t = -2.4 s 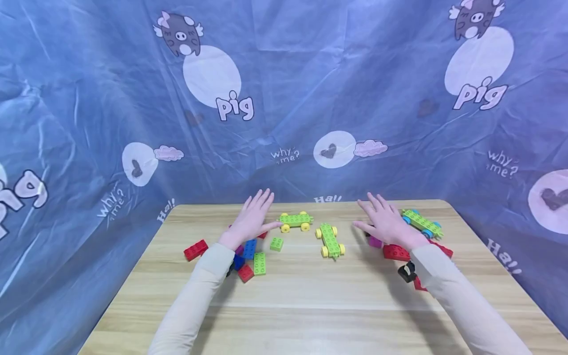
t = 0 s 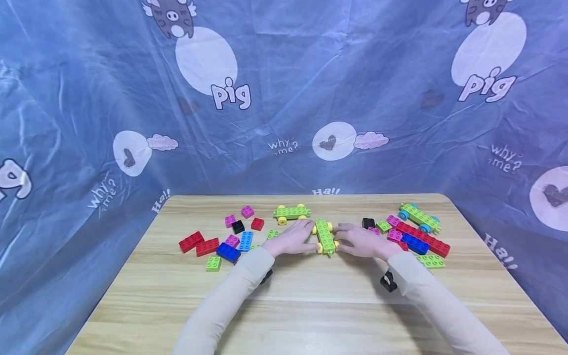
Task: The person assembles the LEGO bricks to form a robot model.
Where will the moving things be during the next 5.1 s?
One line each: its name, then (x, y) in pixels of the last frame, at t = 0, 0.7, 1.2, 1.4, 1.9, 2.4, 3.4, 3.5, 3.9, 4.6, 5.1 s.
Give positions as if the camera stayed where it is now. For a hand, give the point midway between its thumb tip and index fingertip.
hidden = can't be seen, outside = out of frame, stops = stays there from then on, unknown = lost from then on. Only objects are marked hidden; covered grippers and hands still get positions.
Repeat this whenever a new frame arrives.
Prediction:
green LEGO car base with yellow wheels: (325, 237) (325, 241) (326, 245) (325, 246) (322, 248) (316, 252) (308, 256) (308, 256) hidden hidden (308, 258)
left hand: (323, 235) (323, 240) (324, 243) (323, 245) (321, 248) (314, 252) (306, 257) (306, 257) unknown
right hand: (341, 246) (343, 245) (341, 246) (341, 247) (338, 252) (332, 255) (324, 261) (324, 261) (329, 256) (375, 233) (377, 242)

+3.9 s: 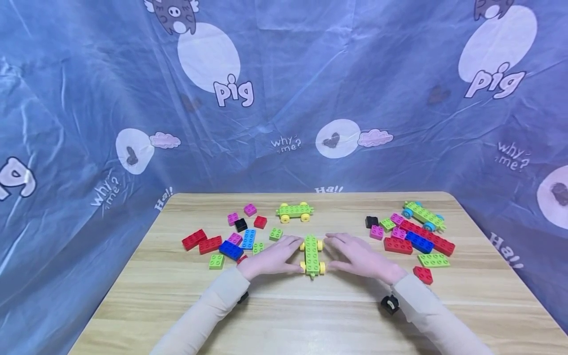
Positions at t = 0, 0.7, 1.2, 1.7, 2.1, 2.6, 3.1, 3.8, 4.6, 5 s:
pink square LEGO brick: (376, 233) (376, 232) (373, 234) (364, 237) (359, 237) (355, 239) (353, 241) (347, 242) (335, 241) (329, 242)
right hand: (333, 255) (379, 232) (381, 241) (372, 244) (367, 242) (365, 245) (364, 244) (357, 244) (345, 244) (339, 244)

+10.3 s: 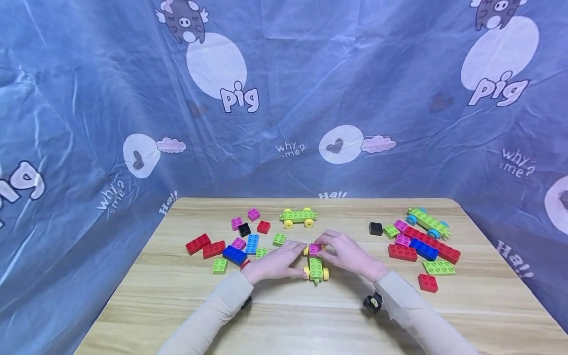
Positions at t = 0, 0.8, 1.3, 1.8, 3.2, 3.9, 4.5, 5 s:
green rectangular LEGO plate: (438, 267) (438, 267) (438, 267) (438, 267) (437, 269) (449, 275) (453, 280) (450, 284)
right hand: (321, 252) (333, 246) (360, 243) (390, 246) (449, 275) (460, 283) (463, 288) (464, 292)

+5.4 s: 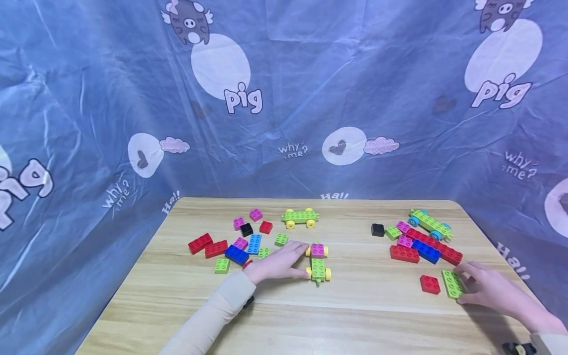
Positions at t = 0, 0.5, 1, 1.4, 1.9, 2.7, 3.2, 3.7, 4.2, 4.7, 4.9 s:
green rectangular LEGO plate: (453, 284) (452, 285) (453, 282) (445, 270) (415, 258) (376, 248) (354, 245) (338, 246) (329, 247) (324, 247) (322, 248)
right hand: (465, 293) (464, 292) (465, 290) (454, 278) (424, 264) (384, 253) (362, 249) (345, 250) (336, 252) (331, 252) (330, 252)

